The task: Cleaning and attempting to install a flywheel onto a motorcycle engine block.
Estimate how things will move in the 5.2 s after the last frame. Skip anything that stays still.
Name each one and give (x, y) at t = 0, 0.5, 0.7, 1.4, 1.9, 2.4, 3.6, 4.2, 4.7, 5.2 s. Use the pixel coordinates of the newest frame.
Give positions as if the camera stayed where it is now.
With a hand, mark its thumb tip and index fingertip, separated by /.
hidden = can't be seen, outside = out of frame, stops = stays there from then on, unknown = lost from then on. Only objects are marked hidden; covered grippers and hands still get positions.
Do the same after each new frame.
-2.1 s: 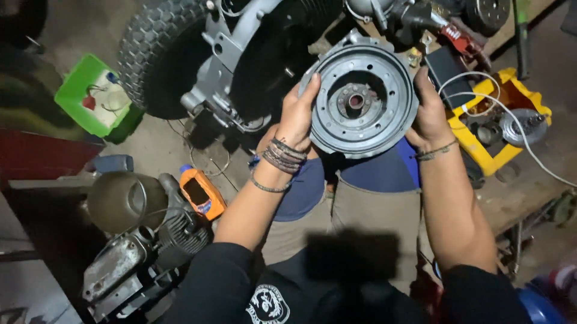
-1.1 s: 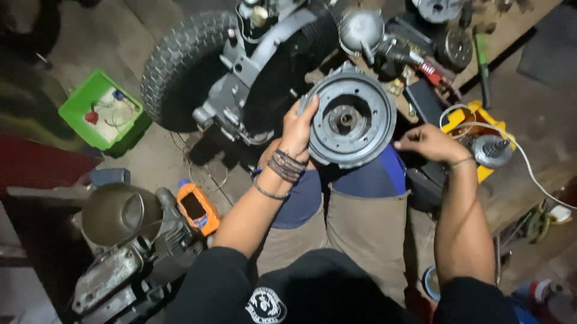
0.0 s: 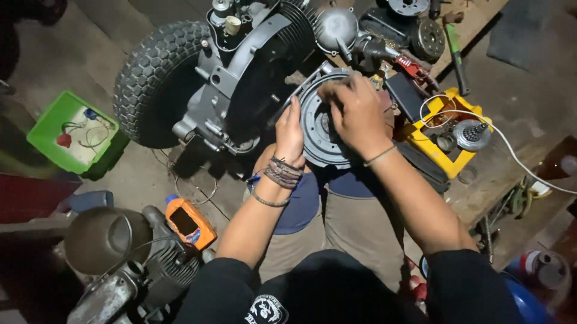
gray metal flywheel: (328, 120) (328, 112) (324, 120) (329, 127) (331, 125) (330, 120) (330, 144) (335, 147) (343, 136) (341, 152)
brown sandpaper piece: (384, 102) (370, 104) (375, 104) hidden hidden hidden (377, 107) (373, 102) (365, 100) (365, 101)
left hand: (294, 97)/(304, 100) (287, 101)/(303, 100) (288, 101)/(298, 99) (279, 102)/(297, 102) (280, 104)/(301, 103) (283, 106)/(301, 105) (295, 107)/(311, 111) (300, 109)/(312, 120) (301, 114)/(315, 118) (316, 118)/(318, 120)
right hand: (334, 103)/(329, 92) (314, 121)/(301, 111) (331, 106)/(313, 94) (318, 97)/(303, 94) (327, 91)/(307, 90) (331, 87)/(322, 85) (325, 127)/(313, 119) (320, 129)/(314, 121) (365, 113)/(358, 102) (376, 117)/(359, 111)

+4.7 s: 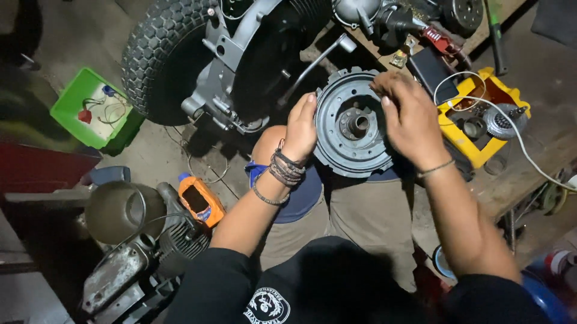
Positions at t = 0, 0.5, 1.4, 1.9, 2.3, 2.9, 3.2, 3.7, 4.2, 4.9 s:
gray metal flywheel: (356, 122) (353, 140) (348, 139) (349, 142) (350, 147) (353, 146) (351, 146) (352, 145) (348, 146) (346, 147)
brown sandpaper piece: (382, 84) (382, 85) (388, 112) (403, 116) (404, 128) (411, 138) (387, 97) (399, 165) (393, 107) (358, 86)
left hand: (311, 97)/(326, 102) (328, 101)/(330, 104) (319, 102)/(326, 106) (327, 100)/(326, 108) (330, 103)/(328, 113) (334, 102)/(329, 112) (332, 102)/(326, 113) (333, 102)/(326, 113) (329, 103)/(320, 115) (332, 103)/(321, 111)
right hand: (382, 98)/(375, 86) (393, 103)/(375, 96) (398, 128)/(389, 119) (406, 139)/(401, 128) (406, 148)/(404, 140) (410, 148)/(409, 144) (392, 110)/(389, 104) (401, 171)/(402, 169) (396, 123)/(393, 116) (363, 95)/(360, 90)

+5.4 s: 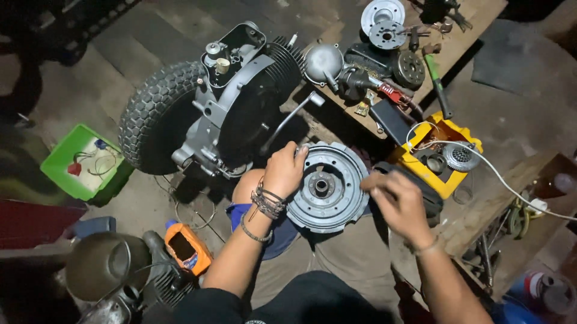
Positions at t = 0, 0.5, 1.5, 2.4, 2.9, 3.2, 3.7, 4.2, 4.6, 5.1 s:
gray metal flywheel: (325, 186) (324, 186) (323, 189) (316, 195) stops
brown sandpaper piece: (371, 182) (357, 149) (362, 160) (338, 151) (322, 139) (355, 165) (367, 197) (356, 157) (329, 144) (350, 155)
left hand: (306, 149)/(298, 158) (305, 148)/(299, 158) (309, 152)/(299, 153) (295, 162)/(280, 164) (319, 158)/(311, 141) (330, 175)/(317, 145) (330, 180)/(319, 147) (311, 170)/(287, 153) (312, 170)/(287, 158) (308, 172)/(284, 158)
right hand: (372, 191)/(369, 187) (360, 161)/(358, 157) (367, 168)/(360, 167) (339, 161)/(339, 160) (326, 149)/(325, 146) (354, 174)/(358, 179) (366, 212)/(368, 207) (357, 173)/(356, 165) (334, 158)/(329, 151) (357, 167)/(356, 166)

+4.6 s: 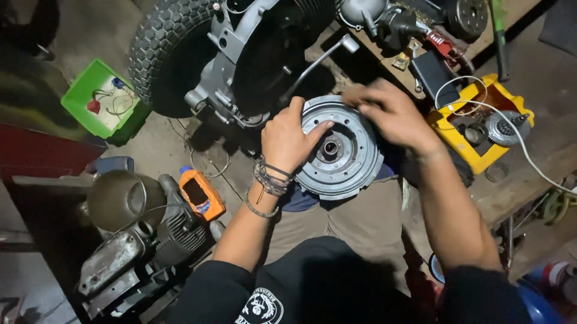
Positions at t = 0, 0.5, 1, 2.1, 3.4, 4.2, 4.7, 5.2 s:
brown sandpaper piece: (353, 95) (375, 110) (382, 119) (374, 106) (388, 100) (359, 99) (370, 112) (390, 142)
left hand: (330, 124)/(303, 108) (325, 125)/(300, 107) (323, 121)/(299, 103) (324, 131)/(274, 80) (326, 133)/(311, 97) (333, 129)/(317, 98) stops
right hand: (356, 111)/(352, 103) (382, 124)/(380, 123) (385, 129)/(376, 128) (383, 120)/(381, 118) (383, 122)/(387, 118) (363, 110)/(361, 112) (373, 123)/(365, 118) (380, 151)/(387, 163)

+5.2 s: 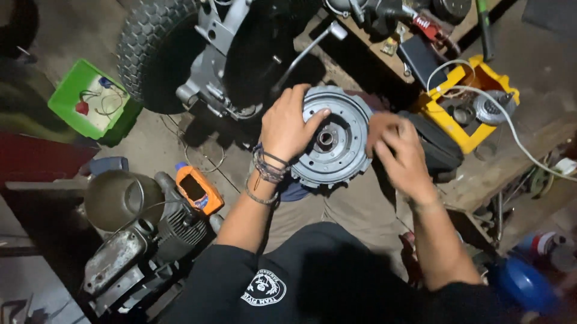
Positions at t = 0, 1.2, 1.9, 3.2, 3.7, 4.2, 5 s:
gray metal flywheel: (328, 138) (325, 139) (322, 133) (327, 129) stops
brown sandpaper piece: (381, 127) (380, 125) (360, 87) (326, 70) (383, 121) (377, 166) (375, 129)
left hand: (327, 113)/(309, 88) (321, 113)/(307, 81) (284, 123)/(279, 98) (316, 108)/(298, 65) (314, 107)/(291, 66) stops
right hand: (372, 137)/(379, 148) (374, 137)/(381, 150) (352, 104)/(368, 117) (335, 85)/(328, 83) (375, 133)/(378, 148) (372, 181)/(372, 175) (370, 141)/(373, 148)

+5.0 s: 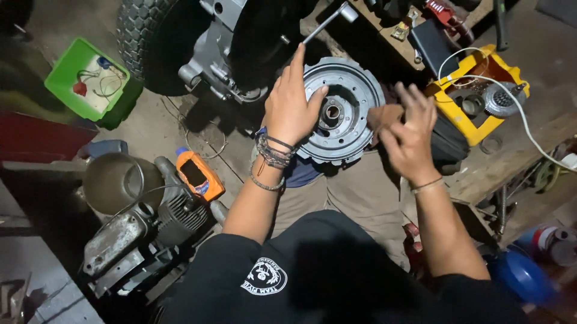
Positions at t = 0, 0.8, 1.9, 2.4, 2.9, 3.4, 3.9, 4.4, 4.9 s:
gray metal flywheel: (335, 112) (332, 118) (334, 120) (337, 116) (339, 117) (345, 121) (342, 116) (338, 120) (336, 120)
brown sandpaper piece: (384, 118) (338, 68) (399, 98) (407, 107) (402, 113) (408, 123) (404, 127) (397, 105) (397, 109)
left hand: (322, 90)/(299, 46) (305, 85)/(303, 48) (314, 95)/(307, 58) (317, 95)/(309, 57) (323, 99)/(318, 52) (336, 100)/(337, 51) (331, 95)/(333, 50) (331, 99)/(334, 56) (329, 97)/(329, 56)
right hand: (378, 130)/(381, 137) (332, 88)/(338, 83) (409, 105)/(402, 100) (415, 111)/(414, 107) (411, 121)/(409, 110) (400, 136)/(405, 135) (422, 128)/(410, 111) (389, 120)/(393, 106) (394, 121)/(398, 109)

